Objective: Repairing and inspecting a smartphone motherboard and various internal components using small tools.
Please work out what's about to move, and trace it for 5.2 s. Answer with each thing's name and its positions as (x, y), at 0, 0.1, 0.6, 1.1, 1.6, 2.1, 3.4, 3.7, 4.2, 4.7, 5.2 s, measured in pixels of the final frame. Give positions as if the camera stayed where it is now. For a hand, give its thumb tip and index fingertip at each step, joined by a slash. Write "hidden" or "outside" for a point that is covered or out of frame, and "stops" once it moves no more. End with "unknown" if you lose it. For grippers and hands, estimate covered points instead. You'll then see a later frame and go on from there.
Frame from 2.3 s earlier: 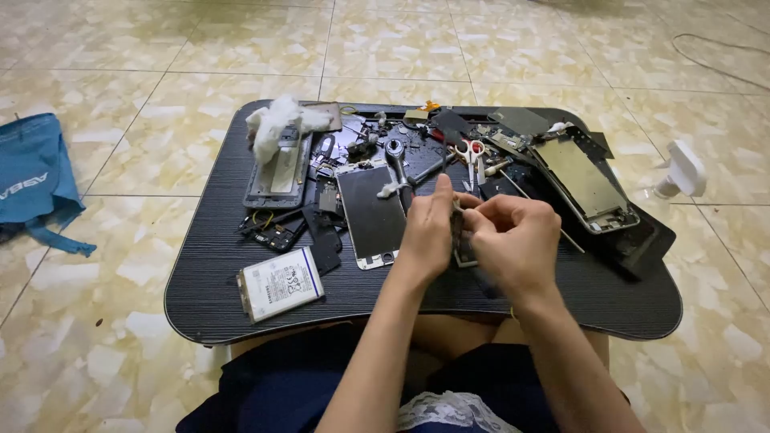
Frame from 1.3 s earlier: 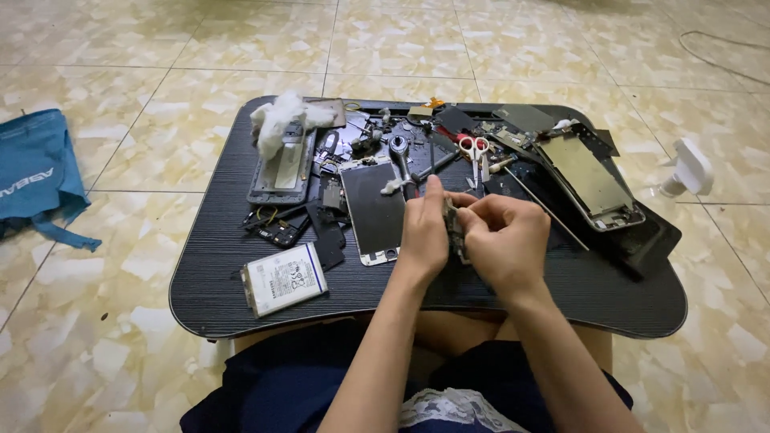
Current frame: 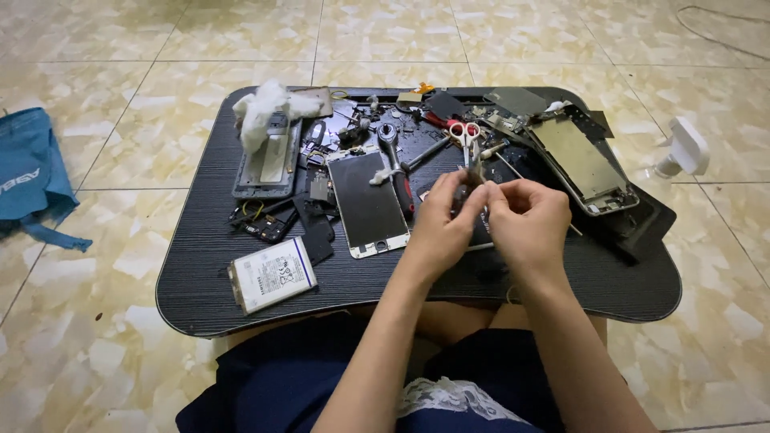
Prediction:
smartphone motherboard: (469, 186) (469, 176) (425, 188) (426, 192) (426, 194) (426, 194) (424, 197) (426, 198) (424, 196) (425, 189) (428, 175)
metal tweezers: hidden hidden (475, 185) (473, 189) (461, 177) (558, 194) (559, 196) (556, 198) (559, 199) (507, 196) (459, 193)
left hand: (486, 191)/(482, 179) (475, 190)/(475, 176) (430, 195)/(431, 180) (436, 202)/(436, 187) (434, 203)/(436, 189) (437, 202)/(440, 189) (438, 204)/(441, 189) (435, 203)/(433, 192) (438, 198)/(438, 185) (432, 198)/(435, 181) (438, 189)/(430, 169)
right hand: (495, 190)/(488, 198) (493, 190)/(487, 199) (468, 187)/(474, 188) (467, 187)/(464, 184) (460, 182)/(463, 184) (451, 175)/(458, 188) (463, 179)/(471, 197) (459, 182)/(465, 201) (459, 180)/(471, 195) (459, 183)/(467, 192) (455, 196)/(450, 207)

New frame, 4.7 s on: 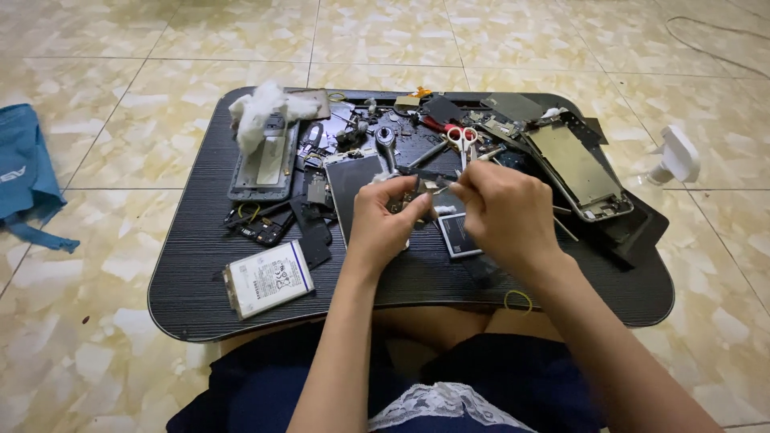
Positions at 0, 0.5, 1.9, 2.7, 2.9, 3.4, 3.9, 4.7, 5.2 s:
smartphone motherboard: (423, 192) (426, 178) (431, 182) (428, 178) (423, 179) (425, 176) (425, 177) (430, 173) (432, 180)
metal tweezers: (505, 200) (457, 196) (471, 197) (468, 191) (467, 192) (467, 186) (465, 185) (473, 184) (461, 231)
left hand: (430, 201)/(433, 184) (436, 193)/(429, 172) (419, 191)/(430, 184) (411, 188)/(426, 179) (415, 187)/(427, 181) (412, 188)/(424, 181) stops
right hand: (458, 186)/(465, 196) (453, 199)/(448, 210) (438, 185)/(440, 188) (430, 185)/(436, 185) (428, 182)/(434, 183) (428, 185)/(434, 188) (433, 182)/(435, 187) (439, 184)/(439, 185) (436, 185)/(441, 187)

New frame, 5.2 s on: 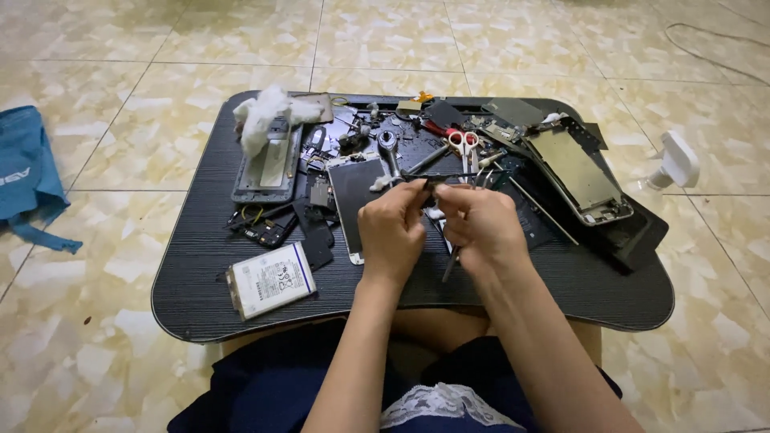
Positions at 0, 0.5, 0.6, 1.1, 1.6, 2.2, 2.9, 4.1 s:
smartphone motherboard: (433, 184) (434, 179) (435, 178) (431, 183) (442, 175) (419, 214) (414, 204) (401, 203)
metal tweezers: (462, 235) (474, 190) (472, 192) (464, 232) (484, 180) (436, 244) (475, 190) (473, 227)
left hand: (414, 197)/(430, 189) (421, 189)/(434, 179) (417, 195)/(435, 186) (413, 196)/(428, 187) (436, 187)/(443, 176) (399, 165)/(462, 197) (342, 169)/(426, 154) (324, 175)/(401, 154)
right hand: (438, 189)/(443, 191) (442, 190)/(442, 193) (441, 187)/(439, 193) (438, 186)/(446, 189) (452, 178)/(452, 176) (429, 230)/(431, 231) (456, 206)/(453, 207) (465, 197)/(453, 186)

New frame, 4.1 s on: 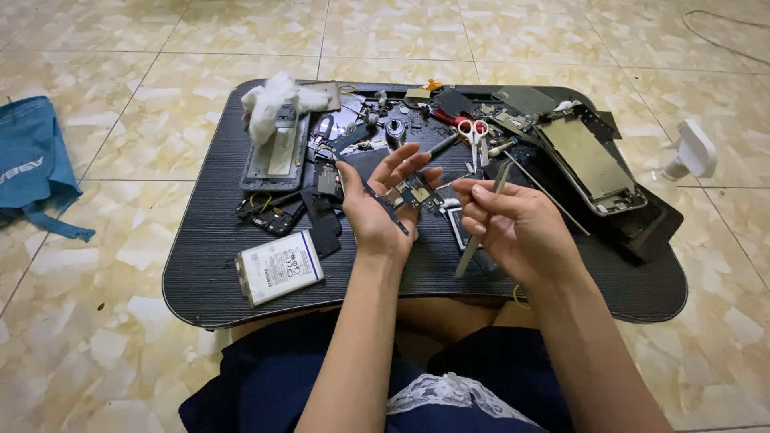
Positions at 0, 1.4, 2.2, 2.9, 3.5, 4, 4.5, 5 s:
smartphone motherboard: (409, 195) (408, 196) (415, 198) (424, 195) (440, 190) (430, 188) (431, 178) (435, 180)
metal tweezers: (482, 220) (457, 182) (460, 181) (462, 180) hidden hidden hidden hidden
left hand: (331, 166)/(409, 145) (330, 174)/(412, 150) (347, 165)/(433, 149) (361, 155)/(447, 162) (389, 157)/(458, 182) (378, 159)/(446, 175) (389, 142)/(455, 170) (404, 143)/(459, 173)
right hand: (475, 189)/(462, 177) (440, 214)/(434, 213) (430, 213)/(429, 217) (430, 207)/(434, 222) (453, 197)/(454, 209) (442, 204)/(437, 208) (440, 191)/(432, 198) (445, 192)/(435, 200)

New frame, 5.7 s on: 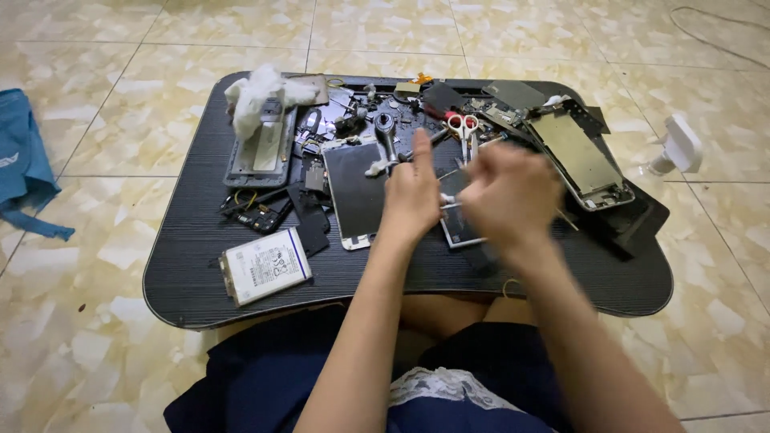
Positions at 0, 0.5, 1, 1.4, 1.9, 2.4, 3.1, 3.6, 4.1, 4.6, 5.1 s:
smartphone motherboard: (422, 177) (419, 178) (423, 172) (405, 168) (415, 170) (422, 169) (418, 173) (423, 174) (420, 175) (424, 172) (419, 185)
metal tweezers: hidden (478, 165) (472, 167) (481, 172) (492, 180) (495, 202) (491, 187) (492, 203) (495, 214) (511, 207) (516, 181)
small metal shield piece: hidden hidden (461, 178) (453, 179) (460, 177) (463, 178) (462, 178) (465, 180) (468, 178) (475, 168) hidden
left hand: (417, 134)/(445, 197) (363, 137)/(444, 163) (462, 175)/(447, 162) (439, 168)/(425, 155) (452, 177)/(438, 163) (460, 173)/(451, 160) (459, 175)/(456, 182) (458, 172)/(459, 180) (462, 173)/(458, 179) (455, 164)/(452, 171) (373, 133)/(434, 155)
right hand: (481, 178)/(473, 178) (482, 170)/(479, 185) (467, 187)/(464, 200) (452, 189)/(448, 202) (458, 179)/(464, 176) (469, 175)/(471, 176) (465, 176)/(467, 179) (466, 175)/(464, 178) (472, 176)/(471, 180) (485, 165)/(483, 169) (484, 141)/(493, 147)

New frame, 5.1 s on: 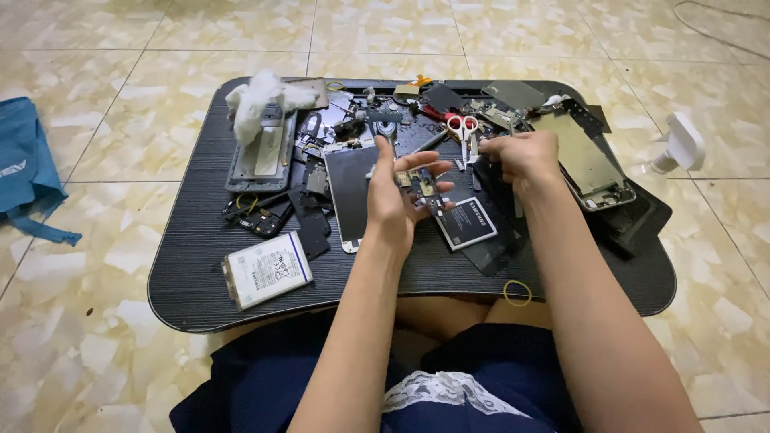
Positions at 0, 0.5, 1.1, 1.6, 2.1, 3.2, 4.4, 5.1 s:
metal tweezers: (516, 180) (506, 166) (453, 199) (444, 199) (437, 195) (435, 191) hidden hidden
left hand: (371, 135)/(433, 156) (336, 153)/(429, 144) (340, 156)/(430, 142) (360, 156)/(431, 162) (370, 153)/(437, 160) (361, 145)/(437, 142) (353, 152)/(444, 147) (365, 142)/(454, 153)
right hand: (484, 141)/(493, 146) (500, 163)/(478, 163) (435, 196)/(438, 195) (430, 200)/(430, 196) (435, 198)/(433, 197) (439, 199)/(436, 198) (435, 210)/(431, 218) (436, 206)/(434, 213)

